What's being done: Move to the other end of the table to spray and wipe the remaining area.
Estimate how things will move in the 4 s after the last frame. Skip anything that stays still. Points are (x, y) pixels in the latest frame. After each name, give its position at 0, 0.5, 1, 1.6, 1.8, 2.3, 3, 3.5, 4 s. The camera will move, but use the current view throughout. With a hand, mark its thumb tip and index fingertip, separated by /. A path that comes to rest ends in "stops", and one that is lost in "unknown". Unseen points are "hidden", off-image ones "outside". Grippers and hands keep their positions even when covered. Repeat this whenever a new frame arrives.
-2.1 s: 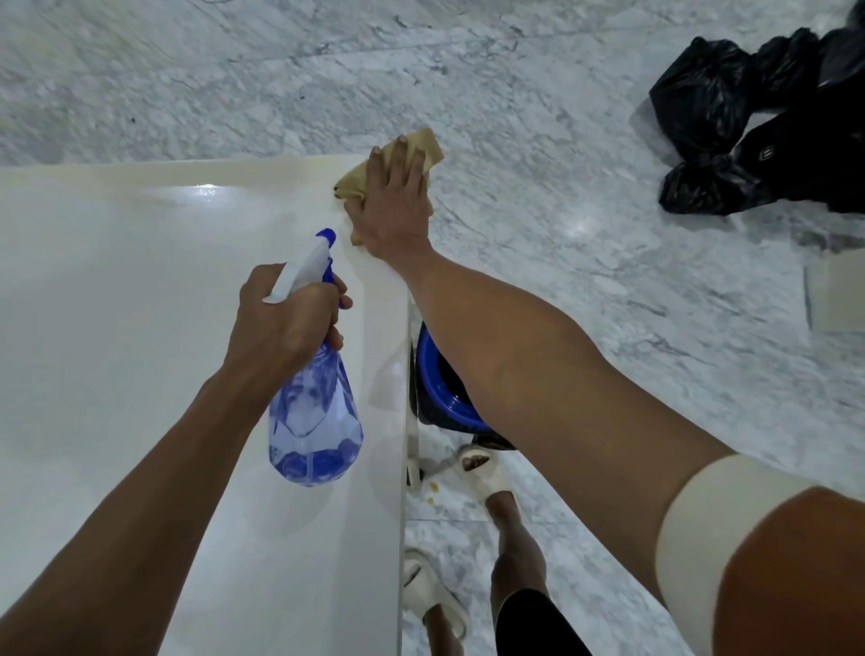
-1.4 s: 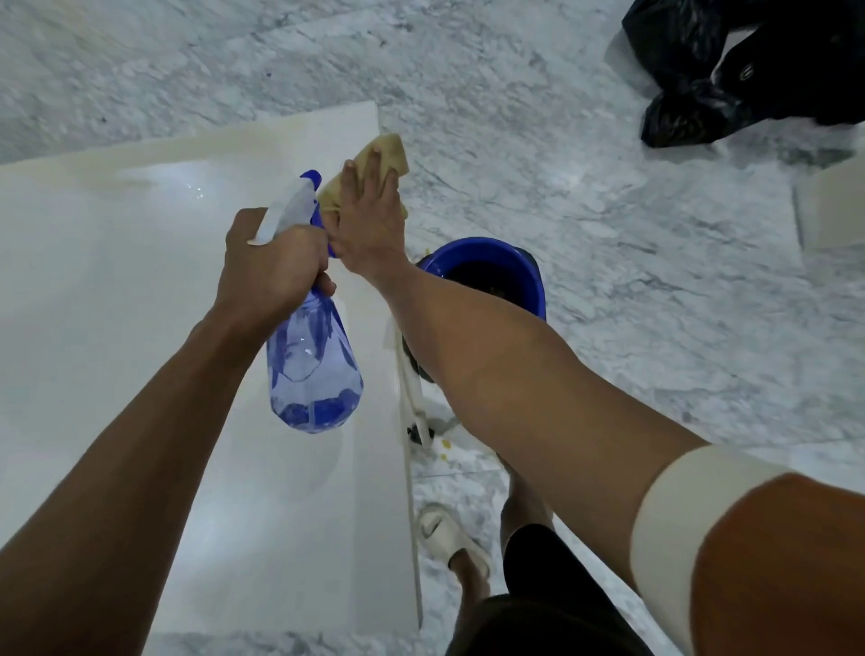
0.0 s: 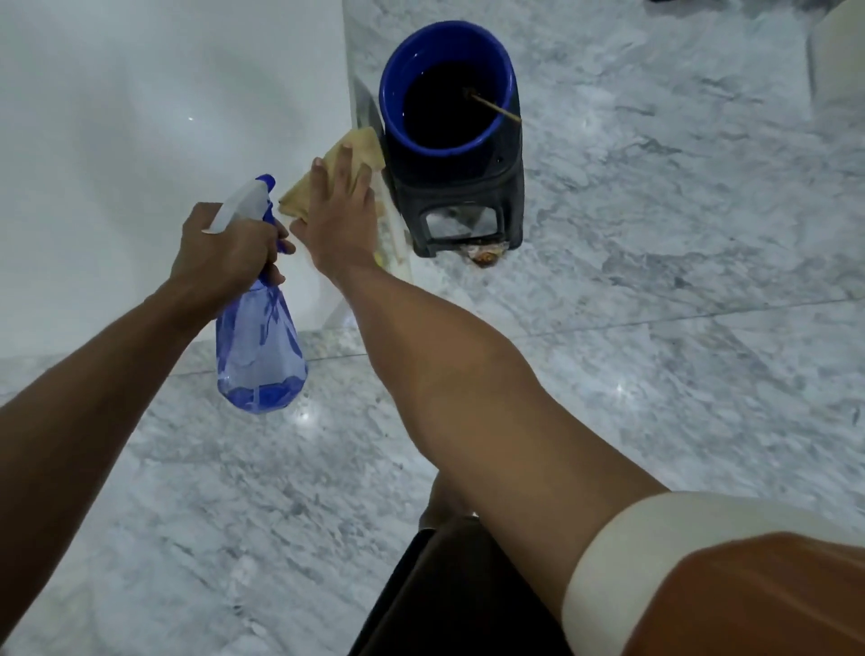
blue spray bottle: (257, 308) (299, 349) (309, 399) (312, 534) (335, 584) (560, 448) outside outside outside
tan cleaning cloth: (335, 173) (346, 210) (352, 254) (360, 385) (421, 477) (735, 280) outside outside outside
left hand: (263, 252)/(280, 242) (300, 292)/(315, 282) (306, 337)/(323, 333) (316, 475)/(334, 461) (338, 527)/(352, 507) (582, 332)/(619, 376) outside outside outside
right hand: (298, 225)/(330, 167) (296, 271)/(328, 214) (312, 311)/(334, 262) (334, 422)/(333, 410) (424, 427)/(404, 470) (852, 224)/(690, 235) outside outside outside

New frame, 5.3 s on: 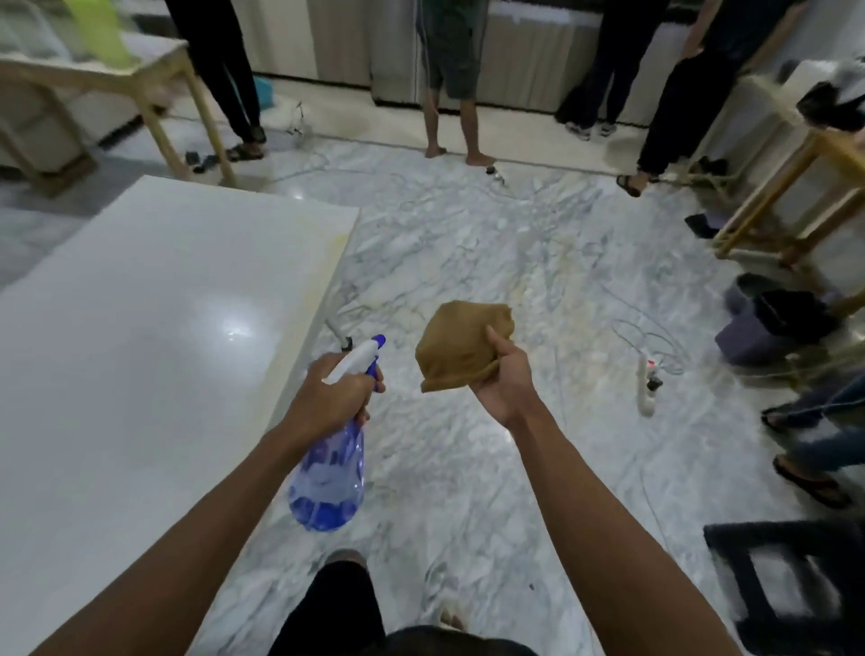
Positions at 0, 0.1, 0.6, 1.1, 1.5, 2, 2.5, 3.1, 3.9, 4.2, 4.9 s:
blue spray bottle: (335, 441) (320, 397) (280, 242) (310, 192) (302, 195) (285, 218) (279, 238) (240, 269) (165, 379) (132, 434) outside
tan cleaning cloth: (462, 345) (417, 310) (358, 208) (358, 167) (365, 168) (335, 212) (337, 211) (322, 250) (282, 328) (262, 369) (187, 525)
left hand: (360, 380)/(373, 387) (342, 345)/(355, 347) (304, 205)/(307, 216) (324, 160)/(324, 172) (307, 167)/(307, 178) (280, 195)/(285, 200) (273, 216)/(279, 216) (239, 240)/(246, 238) (179, 334)/(184, 331) (148, 380)/(160, 380) outside
right hand: (488, 330)/(468, 323) (444, 295)/(428, 294) (379, 193)/(364, 198) (373, 151)/(360, 158) (363, 168)/(363, 178) (328, 229)/(329, 217) (330, 226)/(330, 226) (313, 269)/(313, 264) (267, 357)/(268, 339) (243, 403)/(245, 382) (159, 586)/(165, 545)

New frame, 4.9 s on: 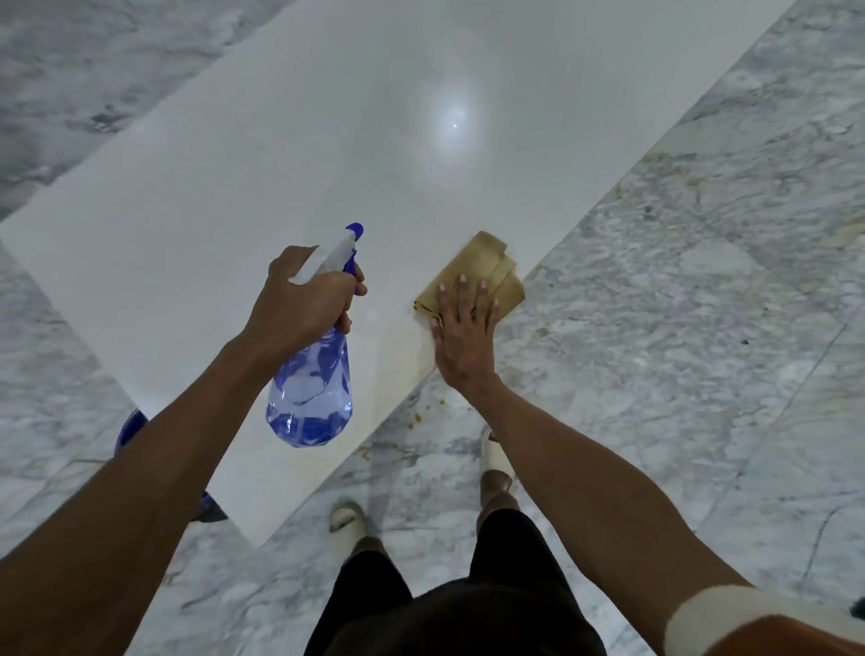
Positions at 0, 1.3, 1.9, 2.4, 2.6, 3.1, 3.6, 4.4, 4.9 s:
blue spray bottle: (316, 352) (27, 605) outside outside outside (256, 451) (756, 211) outside outside
tan cleaning cloth: (472, 283) (290, 467) (211, 563) (119, 537) (160, 490) (571, 345) outside outside outside
left hand: (335, 291)/(355, 285) (57, 543)/(90, 531) outside/(20, 589) outside outside (332, 366)/(350, 383) outside outside outside
right hand: (436, 319)/(447, 288) (274, 521)/(261, 484) (185, 617)/(194, 580) (133, 507)/(153, 482) (131, 506)/(193, 445) (590, 340)/(643, 293) outside outside outside

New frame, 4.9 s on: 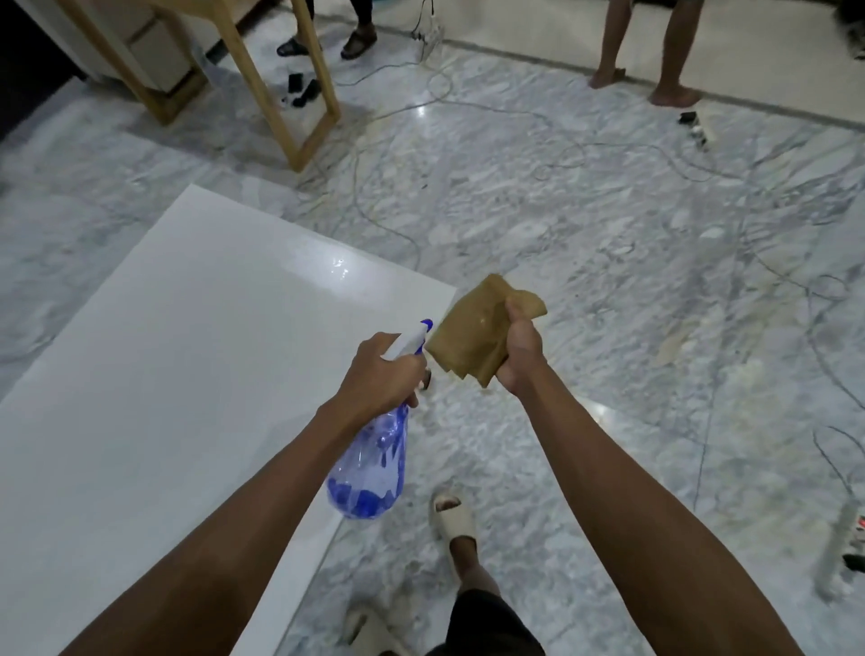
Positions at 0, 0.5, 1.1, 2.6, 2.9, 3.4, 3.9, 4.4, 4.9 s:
blue spray bottle: (377, 430) (344, 382) (332, 408) outside outside outside outside outside outside
tan cleaning cloth: (480, 329) (439, 285) (434, 292) (342, 483) (305, 543) outside outside outside outside
left hand: (412, 361)/(409, 377) (358, 333)/(372, 329) (354, 362)/(363, 357) (241, 628)/(256, 588) outside outside outside outside outside
right hand: (507, 299)/(483, 309) (415, 291)/(431, 271) (403, 306)/(410, 287) (294, 507)/(305, 478) (254, 575)/(269, 540) outside outside outside outside

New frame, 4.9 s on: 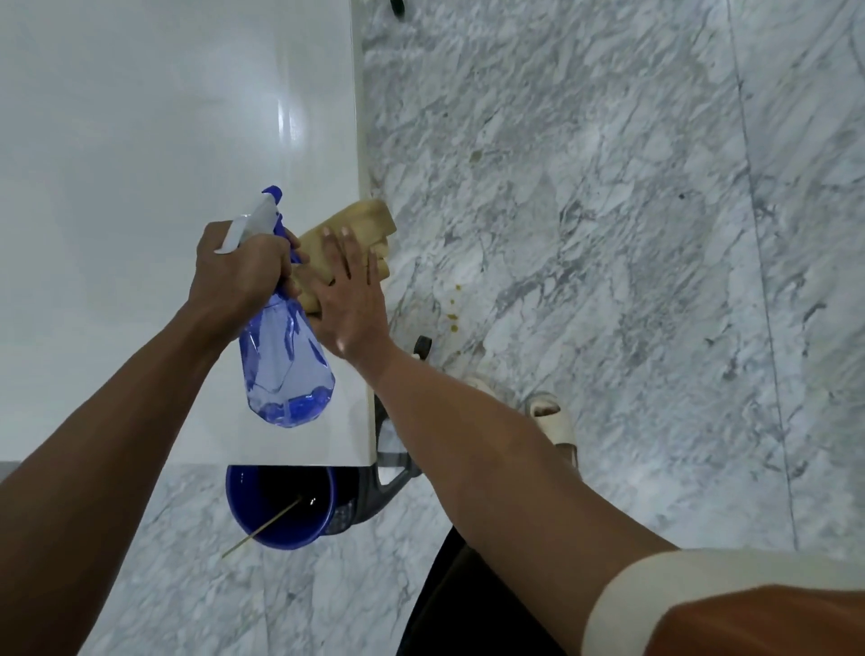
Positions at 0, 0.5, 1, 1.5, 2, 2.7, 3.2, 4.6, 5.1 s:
blue spray bottle: (280, 325) (289, 469) (244, 584) (266, 598) (248, 631) outside outside outside outside
tan cleaning cloth: (345, 252) (349, 372) (344, 392) (350, 445) (352, 540) (154, 610) outside outside outside
left hand: (275, 270)/(291, 256) (277, 416)/(296, 392) (245, 532)/(265, 508) (264, 547)/(284, 524) (235, 570)/(261, 549) outside outside outside outside
right hand: (298, 303)/(304, 262) (303, 431)/(308, 388) (323, 448)/(313, 410) (331, 504)/(320, 470) (366, 558)/(353, 530) (98, 613)/(148, 561) outside outside outside

